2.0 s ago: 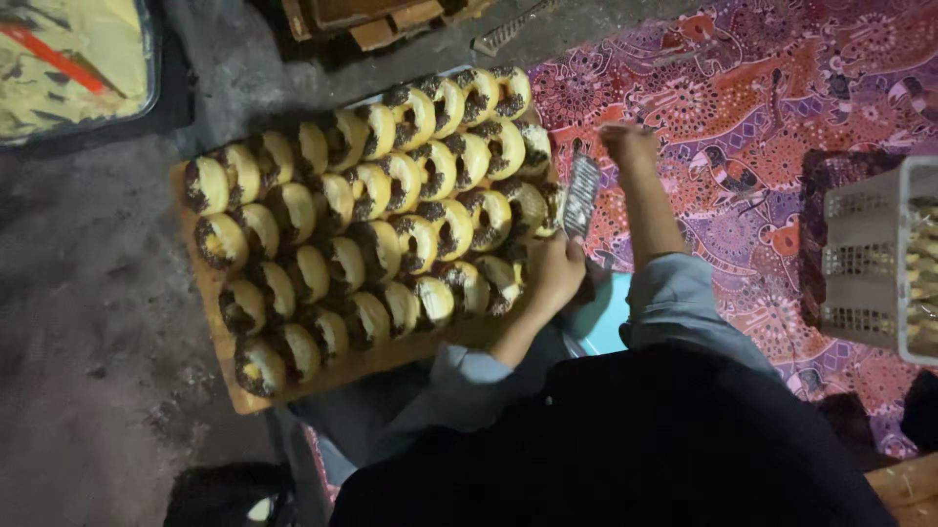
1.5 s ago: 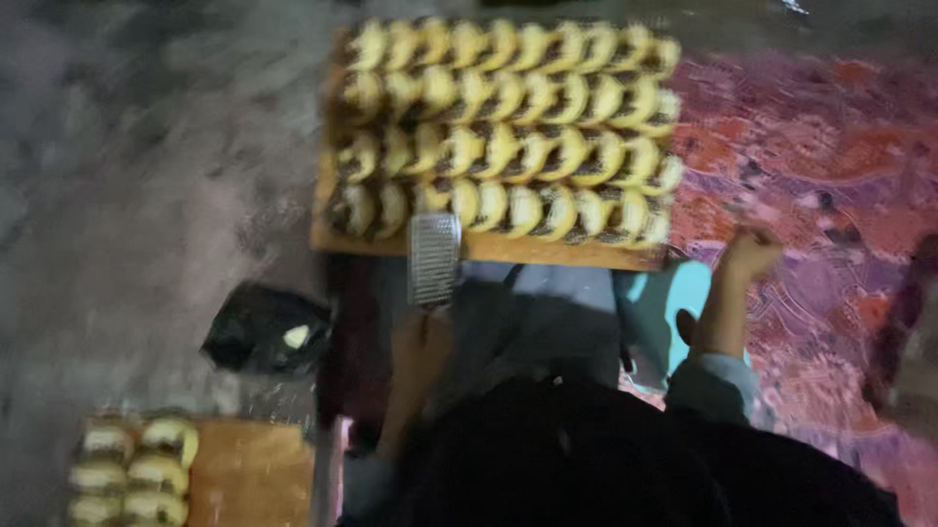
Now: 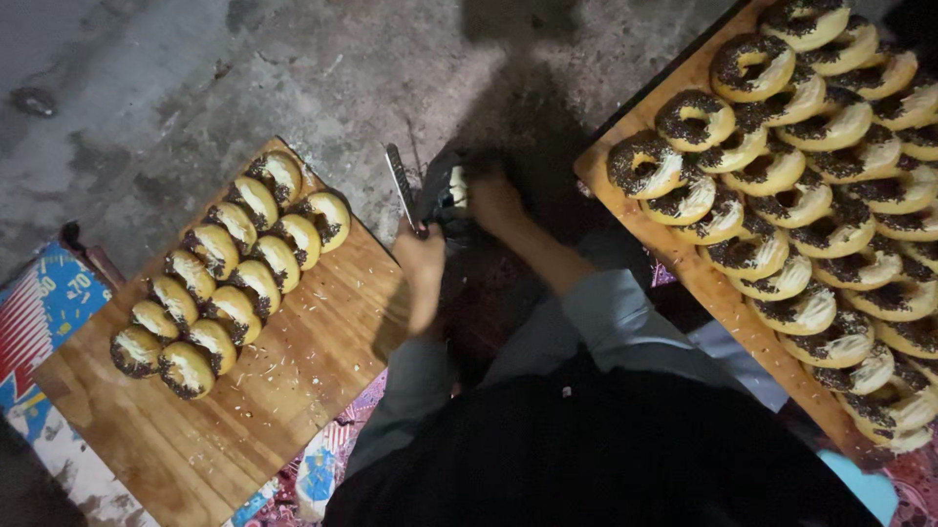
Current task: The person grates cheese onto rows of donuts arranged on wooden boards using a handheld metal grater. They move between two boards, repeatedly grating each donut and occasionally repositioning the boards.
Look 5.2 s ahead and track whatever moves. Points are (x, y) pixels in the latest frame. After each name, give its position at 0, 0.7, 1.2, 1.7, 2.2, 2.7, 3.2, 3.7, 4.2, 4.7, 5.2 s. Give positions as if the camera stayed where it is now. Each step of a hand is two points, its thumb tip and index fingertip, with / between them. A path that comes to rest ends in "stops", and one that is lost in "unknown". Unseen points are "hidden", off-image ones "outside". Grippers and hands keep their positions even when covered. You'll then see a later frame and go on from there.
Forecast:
metal hand grater: (402, 186) (409, 195) (362, 204) (362, 197) (607, 182) (935, 390) outside outside outside outside outside
small piece of cheese: hidden hidden hidden hidden (684, 315) outside hidden hidden hidden hidden hidden
left hand: (430, 224)/(420, 219) (435, 225)/(429, 229) (410, 224)/(410, 232) (416, 222)/(417, 228) (628, 246)/(614, 260) (889, 412)/(885, 408) outside outside outside outside outside
right hand: (467, 193)/(469, 184) (442, 197)/(455, 182) (445, 198)/(448, 190) (433, 187)/(441, 185) (700, 308)/(686, 294) outside outside outside outside outside outside

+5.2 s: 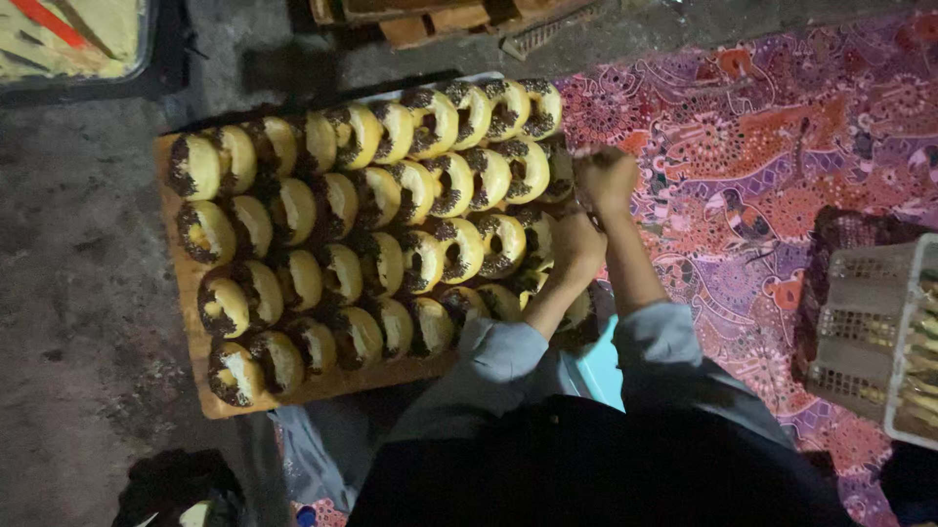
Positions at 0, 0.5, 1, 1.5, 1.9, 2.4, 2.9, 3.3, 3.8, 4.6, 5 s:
metal hand grater: (569, 183) (566, 175) (566, 175) (568, 172) (470, 238) outside outside outside hidden hidden outside
left hand: (598, 220)/(589, 218) (589, 214)/(585, 210) (583, 212)/(582, 208) (578, 215)/(570, 205) (471, 299)/(474, 289) outside outside outside outside outside outside
right hand: (583, 150)/(584, 149) (581, 152)/(577, 149) (586, 150)/(581, 144) (578, 160)/(577, 150) (558, 150)/(559, 144) (423, 272)/(416, 273) outside outside outside outside outside

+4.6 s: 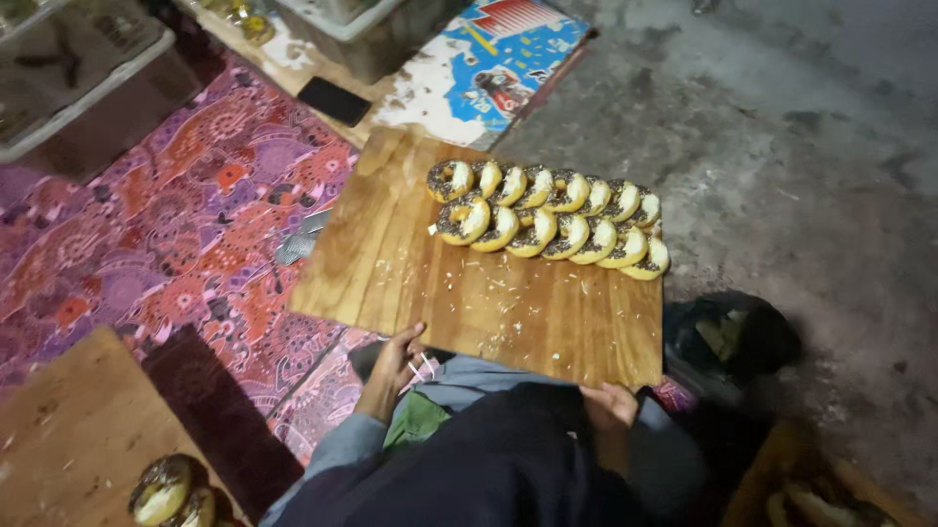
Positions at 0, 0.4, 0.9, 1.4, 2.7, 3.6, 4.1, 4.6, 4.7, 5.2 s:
metal hand grater: hidden (414, 312) (391, 226) (353, 290) (292, 300) (217, 311) (309, 269) (308, 285) (304, 288) (296, 295)
wooden board with two rows of donuts: (491, 256) (476, 204) (470, 143) (423, 183) (303, 170) (100, 130) hidden hidden hidden hidden
black smartphone: (334, 101) (334, 101) (334, 101) (334, 101) (334, 101) (334, 101) (414, 103) (452, 107) (462, 116) (473, 134)
small piece of cheese: hidden hidden (601, 260) (549, 279) (460, 199) hidden hidden hidden hidden hidden
left hand: (418, 327)/(413, 334) (439, 297)/(439, 299) (422, 216)/(421, 219) (374, 266)/(374, 262) (300, 271)/(293, 269) (214, 280)/(233, 274) (336, 258)/(346, 269) (332, 274)/(343, 281) (331, 277)/(340, 284) (326, 284)/(335, 291)
right hand: (604, 371)/(574, 367) (627, 272)/(627, 244) (599, 250)/(588, 247) (550, 262)/(538, 257) (457, 190)/(455, 187) (358, 171)/(350, 171) (428, 144)/(451, 100) (465, 139)/(459, 124) (478, 138)/(473, 122) (363, 145)/(358, 125)

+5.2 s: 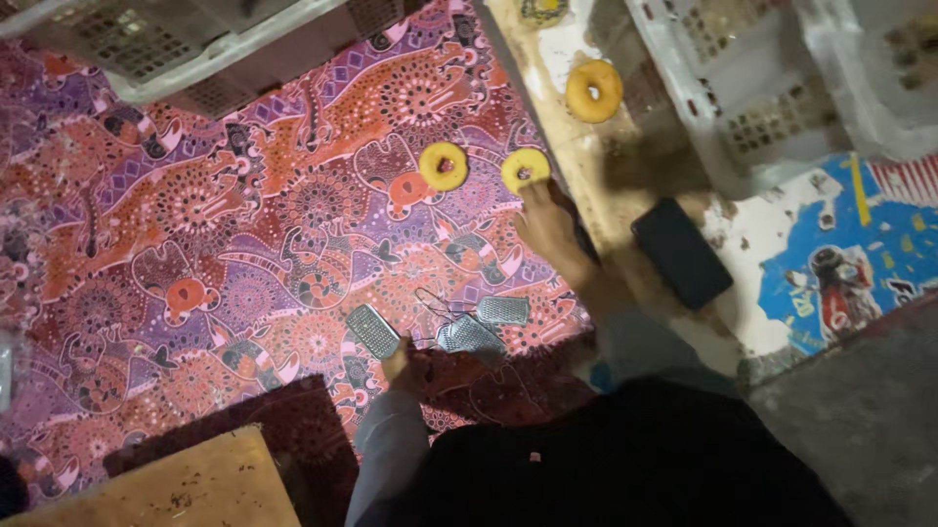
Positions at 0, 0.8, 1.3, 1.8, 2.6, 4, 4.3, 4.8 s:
metal hand grater: (374, 332) (375, 332) (371, 343) (361, 363) (394, 348) (396, 414) (287, 507) outside
chocolate sprinkle donut: (525, 170) (346, 270) outside stops
chocolate sprinkle donut: (443, 165) (443, 165) (443, 165) (418, 188) (218, 514) (161, 444) stops
chocolate sprinkle donut: (594, 89) (594, 89) (594, 89) (594, 89) (594, 89) (501, 373) (402, 471) (195, 510)
left hand: (407, 332)/(412, 345) (402, 338)/(405, 345) (413, 353)/(419, 361) (392, 365)/(398, 373) (415, 360)/(419, 370) (442, 437)/(456, 396) (355, 522)/(368, 478) (199, 514)/(202, 510)
right hand: (517, 217)/(522, 192) (387, 263)/(376, 252) (257, 467)/(240, 461) (400, 207)/(387, 183) (244, 487)/(230, 478) (554, 398)/(532, 365) (446, 461)/(429, 443) (421, 427)/(423, 427)

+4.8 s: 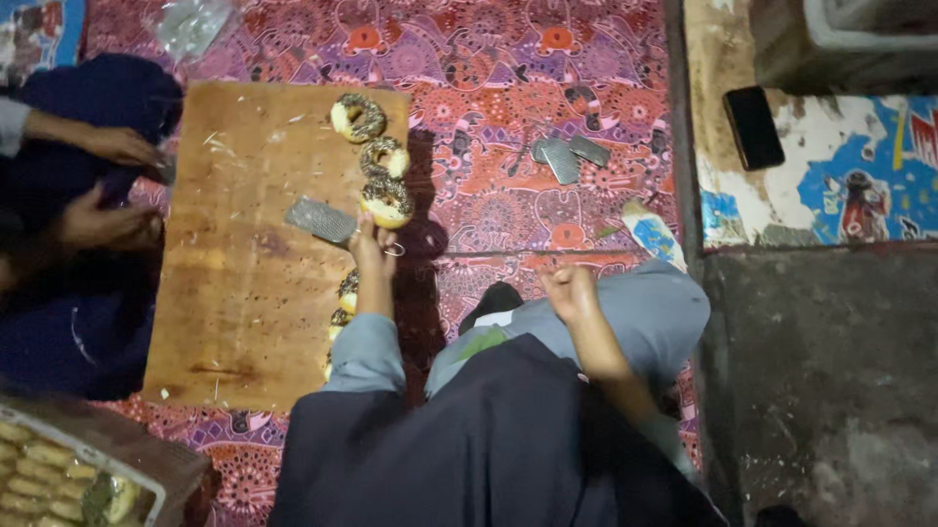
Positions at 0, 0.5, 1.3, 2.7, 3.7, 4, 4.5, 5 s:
metal hand grater: (324, 222) (296, 219) (380, 270) (371, 260) (388, 261) (377, 255) (383, 263) (382, 240)
left hand: (367, 214)/(369, 213) (323, 234)/(351, 243) (393, 293)/(400, 300) (387, 280)/(398, 290) (401, 289)/(409, 297) (394, 278)/(402, 285) (398, 285)/(404, 292) (397, 264)/(402, 272)
right hand: (562, 265)/(565, 265) (495, 262)/(494, 248) (374, 244)/(367, 245) (378, 179)/(367, 177) (367, 204)/(364, 203) (367, 240)/(367, 237) (378, 243)/(373, 243) (390, 228)/(379, 232)

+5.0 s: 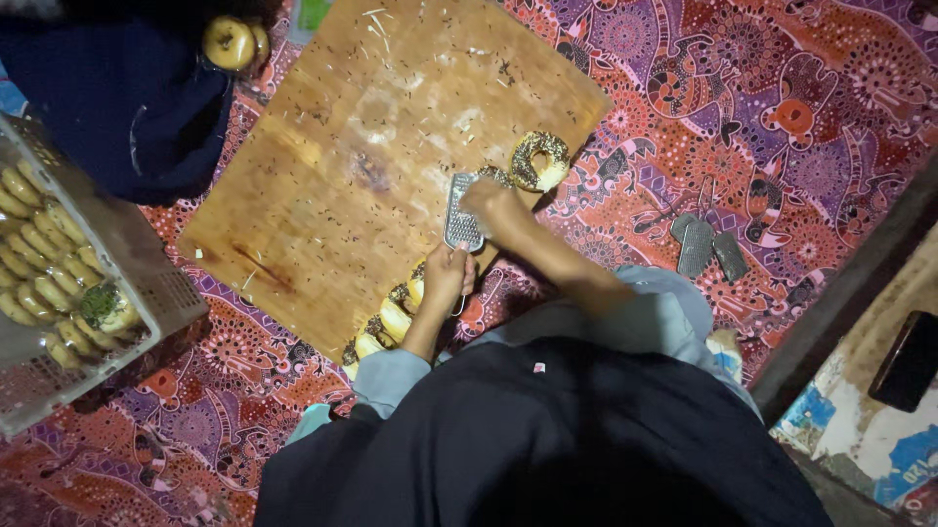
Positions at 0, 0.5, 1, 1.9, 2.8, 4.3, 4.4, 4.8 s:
metal hand grater: (465, 212) (478, 237) (524, 156) outside outside outside outside outside
small piece of cheese: hidden hidden hidden hidden hidden (242, 499) (231, 504) outside
left hand: (465, 246)/(466, 258) (468, 271)/(467, 284) (513, 199)/(506, 191) outside/(564, 526) outside outside (283, 518)/(293, 508) outside/(252, 517)
right hand: (480, 205)/(467, 203) (525, 188)/(522, 184) (713, 299)/(725, 293) (426, 476)/(420, 483) outside (247, 501)/(249, 493) (238, 504)/(239, 497) outside

